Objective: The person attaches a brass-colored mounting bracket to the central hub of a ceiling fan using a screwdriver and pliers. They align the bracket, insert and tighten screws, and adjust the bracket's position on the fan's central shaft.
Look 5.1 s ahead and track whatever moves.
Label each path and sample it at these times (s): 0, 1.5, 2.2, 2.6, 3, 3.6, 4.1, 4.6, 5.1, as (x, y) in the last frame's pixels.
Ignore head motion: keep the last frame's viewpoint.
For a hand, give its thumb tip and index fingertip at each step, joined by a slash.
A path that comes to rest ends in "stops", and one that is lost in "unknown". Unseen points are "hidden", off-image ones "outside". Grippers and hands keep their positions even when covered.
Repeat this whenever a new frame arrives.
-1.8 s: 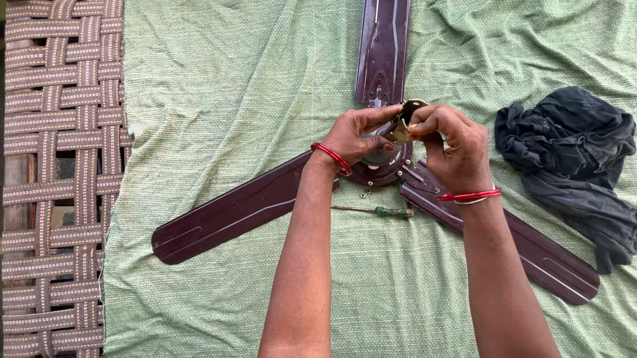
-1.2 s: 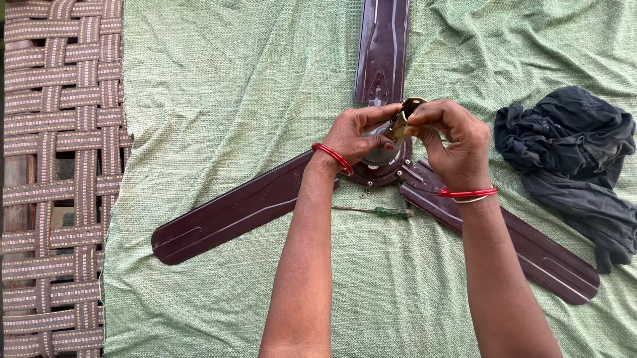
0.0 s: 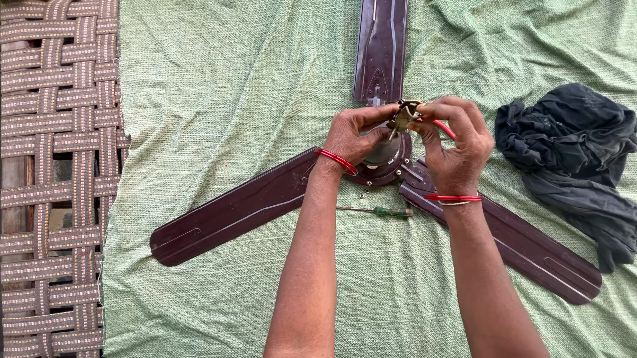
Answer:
left hand: (393, 131)/(398, 107) (388, 125)/(394, 106) (381, 128)/(389, 111) (386, 126)/(390, 110) (384, 128)/(391, 112) (381, 130)/(390, 112) (376, 137)/(390, 106) (362, 198)/(361, 198) (363, 207)/(366, 200)
right hand: (411, 117)/(426, 109) (396, 126)/(405, 113) (392, 129)/(404, 121) (389, 134)/(400, 117) (395, 131)/(400, 118) (396, 132)/(396, 119) (405, 131)/(396, 112) (407, 130)/(398, 113) (412, 130)/(400, 112)

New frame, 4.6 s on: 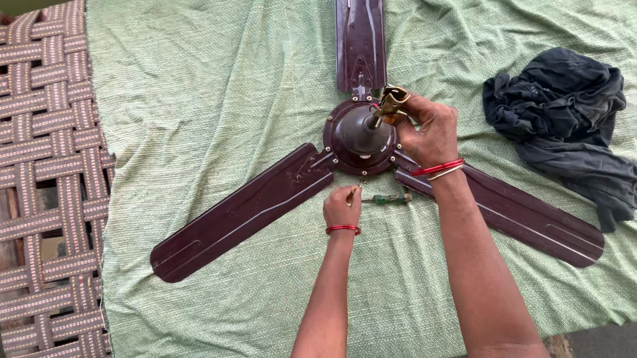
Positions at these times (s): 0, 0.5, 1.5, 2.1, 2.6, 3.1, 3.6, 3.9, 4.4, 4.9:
small metal washer: (361, 182) (361, 182) (374, 182) (385, 178) (400, 135) (402, 128) (413, 132) (421, 134) (420, 131) hidden
left hand: (358, 189)/(357, 189) (361, 196)/(363, 189) (367, 189)/(364, 187) (368, 176)/(364, 178) (364, 131)/(351, 122) (368, 121)/(358, 111) (370, 125)/(366, 113) (375, 126)/(367, 117) (373, 127)/(367, 119) (379, 123)/(369, 113)

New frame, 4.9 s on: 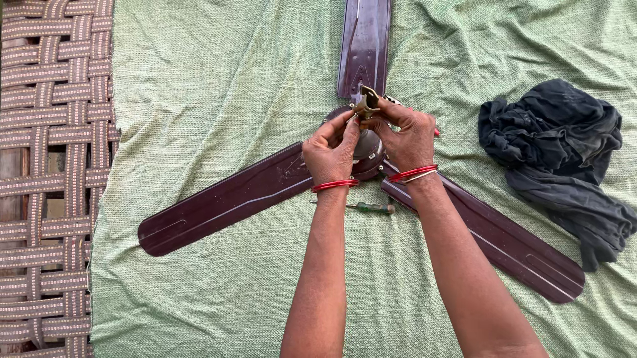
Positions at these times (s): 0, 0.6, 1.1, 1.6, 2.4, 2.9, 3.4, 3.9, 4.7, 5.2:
brass mounting bracket: (366, 102) (367, 105) (366, 99) (364, 99) (363, 95) (362, 90) (363, 90) (366, 95) (364, 99) (365, 101)
small steel nut: hidden hidden hidden hidden (342, 185) (341, 186) (339, 177) (340, 116) stops
left hand: (357, 121)/(350, 111) (357, 124)/(355, 119) (352, 115)/(352, 110) (353, 114)/(350, 103) (332, 158)/(333, 149) (344, 191)/(342, 186) (338, 174)/(336, 171) (343, 123)/(337, 110) (346, 121)/(341, 111) (348, 122)/(343, 114)
right hand: (364, 119)/(367, 100) (365, 127)/(367, 102) (361, 120)/(364, 98) (358, 119)/(369, 93) (357, 114)/(365, 92) (355, 110)/(366, 86) (355, 111)/(366, 85) (358, 115)/(368, 91) stops

